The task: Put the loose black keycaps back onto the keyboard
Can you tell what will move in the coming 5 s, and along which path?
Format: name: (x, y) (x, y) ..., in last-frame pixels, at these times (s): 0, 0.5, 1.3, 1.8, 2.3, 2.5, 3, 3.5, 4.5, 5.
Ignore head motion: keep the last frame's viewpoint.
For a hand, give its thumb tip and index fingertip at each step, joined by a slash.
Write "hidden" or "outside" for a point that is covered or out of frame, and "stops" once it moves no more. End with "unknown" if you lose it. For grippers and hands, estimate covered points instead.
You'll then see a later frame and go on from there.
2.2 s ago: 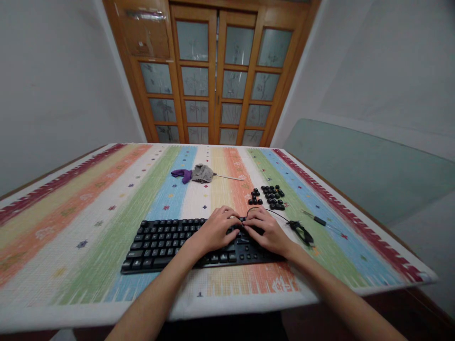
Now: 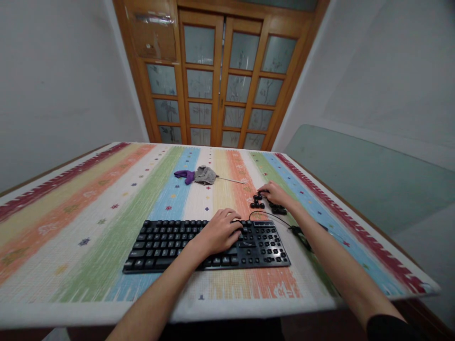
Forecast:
black keycap: (259, 193) (253, 214) (249, 222) (249, 223) (249, 224) (249, 224) (250, 225) hidden hidden hidden
black keycap: (259, 198) (259, 198) (259, 198) (259, 198) (259, 198) (259, 198) (259, 198) (261, 197) (252, 224) (252, 232)
left hand: (240, 233)/(242, 231) (243, 235)/(248, 229) (248, 241)/(253, 233) (247, 240)/(252, 232) (247, 240)/(252, 232) (247, 240)/(252, 232) (251, 247)/(252, 232) (249, 241)/(250, 228) (242, 236)/(247, 226) (244, 240)/(251, 234)
right hand: (262, 193)/(257, 194) (259, 219)/(254, 213) (256, 230)/(248, 232) (255, 230)/(246, 228) (254, 229)/(248, 229) (254, 229)/(248, 231) (254, 229)/(250, 232) (262, 200)/(259, 201) (257, 231)/(254, 229) (258, 239)/(252, 240)

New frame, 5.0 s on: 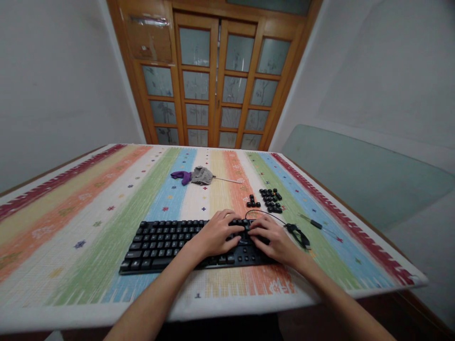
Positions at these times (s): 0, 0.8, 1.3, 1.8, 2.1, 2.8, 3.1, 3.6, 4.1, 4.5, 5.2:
black keycap: (252, 196) (252, 196) (252, 196) (252, 196) (251, 196) (251, 197) (244, 208) (240, 232) (241, 230) (243, 232) (242, 234)
left hand: (240, 239)/(246, 233) (247, 248)/(250, 240) (250, 250)/(249, 245) (237, 228)/(239, 223) (232, 224)/(234, 221) (232, 225)/(234, 223) (233, 227)/(237, 223) (230, 227)/(238, 223) (232, 229)/(239, 227) (238, 242)/(247, 237) (243, 245)/(244, 242)
right hand: (254, 237)/(248, 239) (250, 236)/(253, 241) (249, 236)/(251, 241) (256, 196)/(254, 197) (252, 193)/(252, 195) (251, 193)/(250, 195) (243, 206)/(243, 209) (241, 235)/(238, 235) (245, 236)/(238, 234) (246, 238)/(245, 241) (246, 234)/(245, 237)

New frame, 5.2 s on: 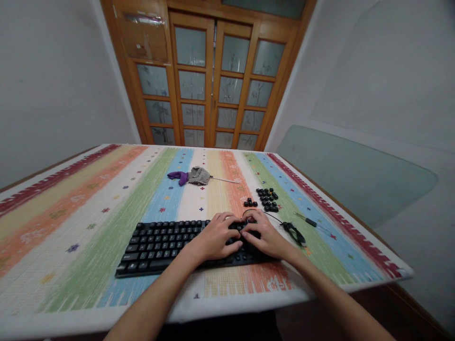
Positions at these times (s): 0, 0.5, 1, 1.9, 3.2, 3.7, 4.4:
black keycap: (255, 204) (255, 204) (256, 220) (251, 254) hidden hidden hidden
black keycap: (250, 200) (250, 200) (250, 200) (250, 200) (249, 199) (250, 199) (242, 245)
right hand: (244, 233)/(243, 236) (258, 205)/(255, 205) (259, 224)/(256, 221) (256, 259)/(251, 261) (255, 202)/(245, 200) (252, 202)/(249, 201) (245, 252)/(240, 248)

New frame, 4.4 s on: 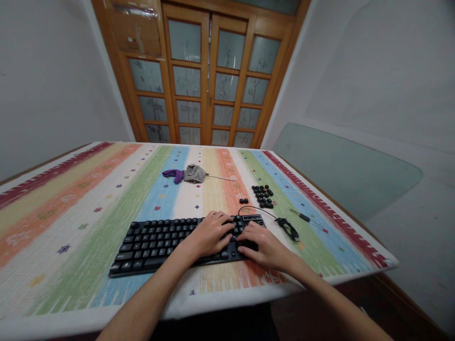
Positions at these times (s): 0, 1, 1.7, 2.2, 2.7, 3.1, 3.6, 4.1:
black keycap: (246, 201) (246, 201) (246, 201) (246, 201) (247, 200) (241, 246) (239, 251) (240, 252)
right hand: (240, 248)/(235, 245) (240, 244)/(234, 246) (240, 248)/(240, 249) (250, 200)/(248, 199) (248, 200)/(247, 201) (246, 251)/(242, 252) (246, 256)/(239, 256) (242, 257)/(244, 261)

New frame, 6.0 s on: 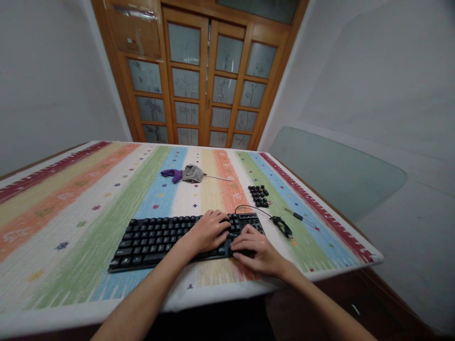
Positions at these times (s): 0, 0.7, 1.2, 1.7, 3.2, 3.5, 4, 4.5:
black keycap: (262, 188) (262, 188) (262, 188) (262, 188) (258, 211) (257, 218) stops
right hand: (235, 254)/(230, 254) (230, 255)/(231, 260) (236, 256)/(228, 252) (272, 196)/(269, 195) (259, 215)/(254, 213) (259, 222)/(254, 220) (260, 221)/(257, 222) (259, 222)/(260, 227)

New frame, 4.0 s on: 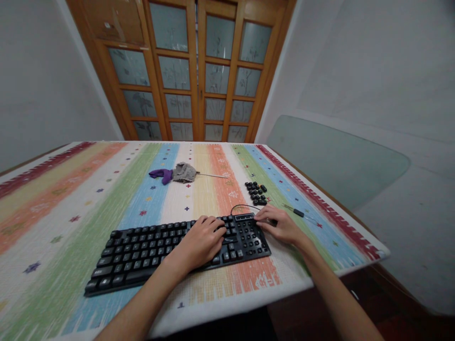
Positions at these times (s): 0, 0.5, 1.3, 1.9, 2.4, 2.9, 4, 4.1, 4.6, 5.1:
long black keycap: (264, 189) (264, 189) (264, 189) (264, 186) (261, 230) (260, 233) stops
right hand: (258, 222)/(255, 224) (257, 223)/(258, 229) (268, 191)/(263, 185) (265, 190)/(262, 186) (264, 235)/(258, 227) (263, 237)/(257, 229) (263, 233)/(258, 234) (262, 233)/(258, 235) (260, 231)/(261, 237) (260, 229)/(263, 239)

